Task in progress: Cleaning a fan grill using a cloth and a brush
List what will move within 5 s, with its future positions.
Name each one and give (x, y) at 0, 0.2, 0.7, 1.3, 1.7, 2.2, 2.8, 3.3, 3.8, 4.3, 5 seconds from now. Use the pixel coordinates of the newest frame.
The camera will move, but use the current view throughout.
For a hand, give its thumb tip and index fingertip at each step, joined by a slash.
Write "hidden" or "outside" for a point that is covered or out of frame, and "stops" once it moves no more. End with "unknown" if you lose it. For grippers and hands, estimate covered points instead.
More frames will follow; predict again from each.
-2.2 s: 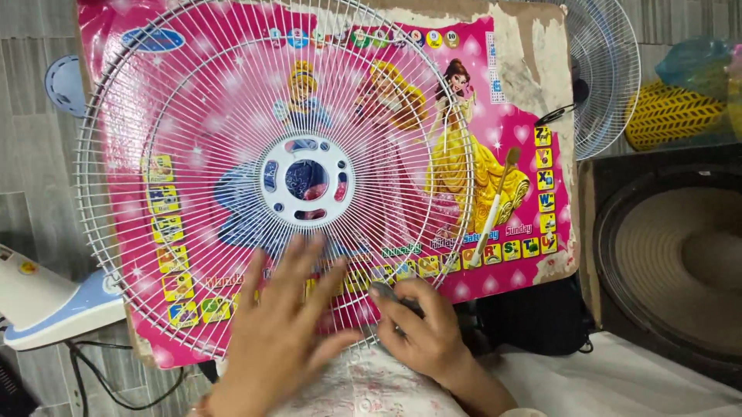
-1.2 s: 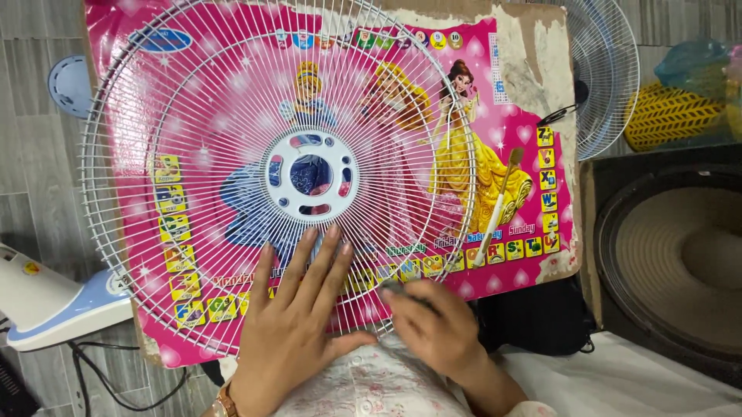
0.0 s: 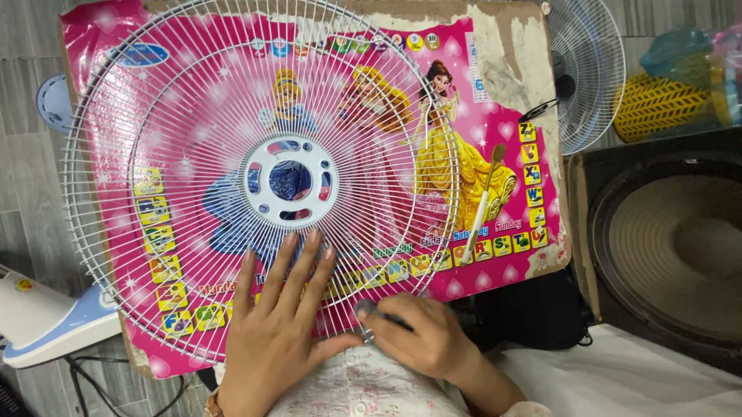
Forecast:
white wire fan grill: (289, 181) (288, 179) (287, 175) (289, 178) (283, 178) (273, 172) (273, 172) (284, 173) (281, 179) (285, 176) (291, 174)
gray cloth: (380, 314) (382, 290) (466, 288) (466, 288) (466, 288) (466, 288) (481, 279) (401, 275) (385, 284) (374, 287) (377, 286)
white and gold toothbrush: (483, 202) (483, 202) (483, 202) (515, 149) (413, 107) (584, 146) (600, 208) (258, 105) (251, 102) (268, 107) (278, 107)
left hand: (369, 341)/(330, 248) (370, 341)/(331, 248) (362, 324)/(331, 255) (362, 323)/(333, 257) (337, 334)/(328, 288) (271, 277)/(264, 215) (253, 174)/(251, 125) (271, 216)/(268, 75) (266, 220)/(260, 82) stops
right hand: (372, 321)/(364, 308) (374, 301)/(367, 283) (517, 225)/(527, 224) (523, 145)/(518, 144) (441, 136)/(448, 92) (591, 161)/(556, 146) (580, 208)/(573, 198) (281, 149)/(267, 136) (286, 136)/(279, 122) (294, 145)/(293, 132) (300, 141)/(301, 126)

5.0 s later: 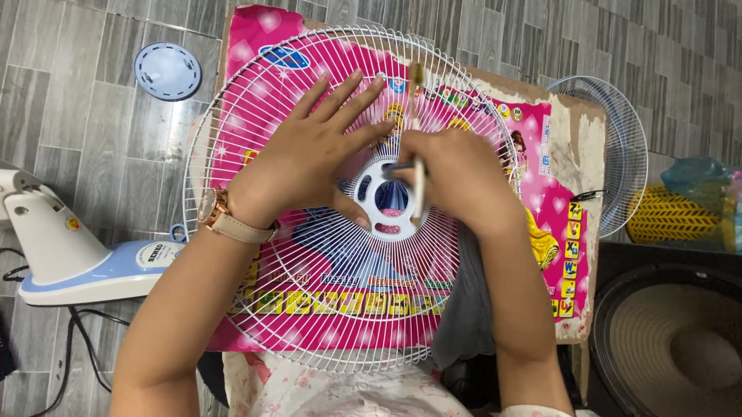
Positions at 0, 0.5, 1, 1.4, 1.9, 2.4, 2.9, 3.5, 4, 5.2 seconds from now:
white wire fan grill: (385, 199) (383, 200) (384, 200) (389, 203) (389, 203) (398, 188) stops
gray cloth: (466, 313) (468, 317) (470, 316) (503, 299) (396, 304) (184, 253) (293, 166) (283, 168) (276, 158) (307, 205)
white and gold toothbrush: (416, 148) (400, 148) (419, 146) (527, 147) (550, 179) (477, 175) (474, 173) (479, 175) stops
left hand: (354, 231)/(391, 120) (356, 234)/(391, 121) (355, 234)/(394, 124) (427, 201)/(432, 175) (339, 329)/(342, 315) (298, 255)/(292, 238) (396, 176)/(401, 144) (397, 171)/(402, 151) (392, 167)/(403, 154) (384, 159)/(395, 154)
right hand: (403, 175)/(409, 164) (386, 178)/(395, 167) (404, 180)/(411, 167) (449, 185)/(471, 167) (498, 209)/(500, 180) (445, 191)/(446, 172) (441, 199)/(445, 175) (442, 200)/(454, 174) (440, 198)/(450, 172) (441, 201)/(451, 179)

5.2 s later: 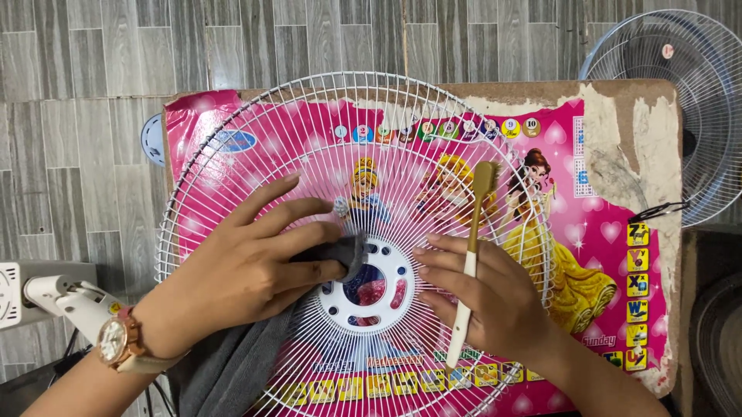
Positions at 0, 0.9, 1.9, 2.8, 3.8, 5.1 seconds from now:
gray cloth: (238, 353) (237, 352) (220, 312) (202, 308) (233, 355) (192, 305)
left hand: (321, 282)/(340, 266) (327, 275)/(343, 263) (216, 262)/(221, 252) (360, 310)/(371, 276) (327, 291)/(341, 268) (329, 285)/(338, 269)
right hand: (422, 298)/(428, 275) (415, 293)/(421, 271) (417, 297)/(423, 278) (420, 294)/(422, 275) stops

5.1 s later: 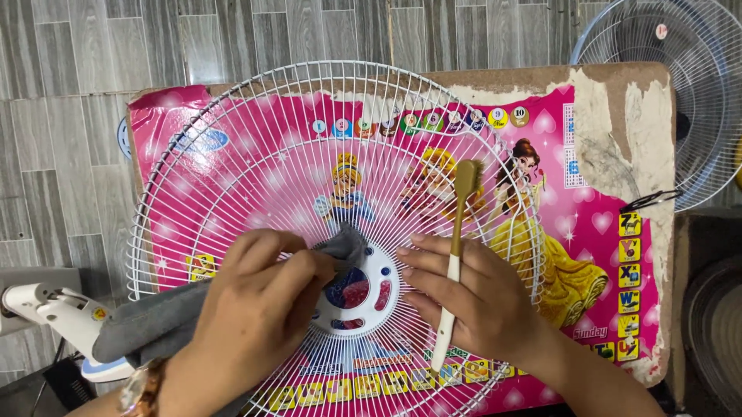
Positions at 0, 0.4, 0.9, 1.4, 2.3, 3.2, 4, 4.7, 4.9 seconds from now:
gray cloth: (168, 319) (259, 320) (167, 309) (250, 300) (147, 313) (158, 319) (157, 320) (133, 331) (135, 331)
white and gold toothbrush: (453, 266) (452, 266) (456, 279) (469, 253) (465, 267) (490, 260) (491, 262) (467, 267) (455, 273)
left hand: (316, 290)/(323, 273) (279, 269)/(278, 258) (356, 332)/(313, 251) (266, 258)/(259, 247) (294, 272)/(282, 263) (319, 294)/(327, 263) (315, 294)/(332, 268) (277, 272)/(276, 240) (279, 272)/(278, 240)
right hand: (408, 298)/(407, 276) (409, 296)/(410, 277) (426, 338)/(413, 278) (441, 247)/(476, 243) (441, 236)/(463, 265) (484, 226)/(507, 244) (476, 229)/(501, 245) (454, 238)/(484, 263) (441, 247)/(471, 275)

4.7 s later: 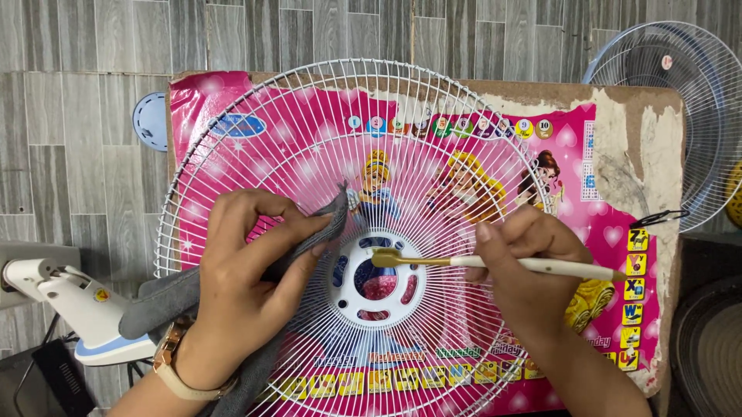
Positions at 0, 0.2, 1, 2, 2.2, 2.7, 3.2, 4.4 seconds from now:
gray cloth: (185, 295) (187, 295) (188, 298) (195, 291) (197, 293) (194, 292) (238, 361) outside
white and gold toothbrush: (499, 263) (487, 267) (515, 256) (511, 256) (514, 258) (511, 255) (518, 253) (546, 233)
left hand: (323, 252)/(326, 220) (324, 252)/(327, 220) (341, 266)/(344, 241) (338, 270)/(356, 247) (361, 264)/(375, 243) (354, 262)/(358, 246) (314, 272)/(339, 248) (357, 301)/(366, 246)
right hand: (487, 234)/(516, 260) (474, 243)/(504, 270) (512, 220)/(532, 242) (510, 223)/(531, 241) (506, 225)/(531, 242) (510, 220)/(532, 238) (552, 216)/(548, 226) (645, 206)/(602, 225)

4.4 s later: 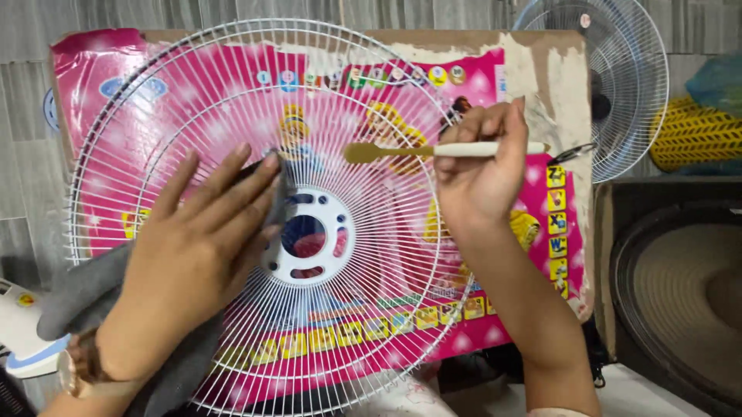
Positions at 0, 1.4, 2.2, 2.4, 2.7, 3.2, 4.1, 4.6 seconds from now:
white wire fan grill: (303, 236) (336, 236) (330, 219) (318, 230) stops
gray cloth: (180, 353) (65, 381) outside outside outside (102, 198) (113, 194) (101, 193)
white and gold toothbrush: (450, 149) (362, 239) (477, 222) (443, 258) (417, 245) (426, 242) (432, 247) (388, 205)
left hand: (277, 233)/(278, 178) outside (79, 225)/(79, 193) outside (37, 99)/(79, 94) (310, 168)/(291, 145) stops
right hand: (524, 106)/(492, 132) (363, 268)/(356, 251) (474, 206)/(453, 206) (434, 260)/(444, 245) (400, 240)/(421, 241) (403, 234)/(426, 245) (400, 242)/(429, 259) (364, 195)/(373, 200)

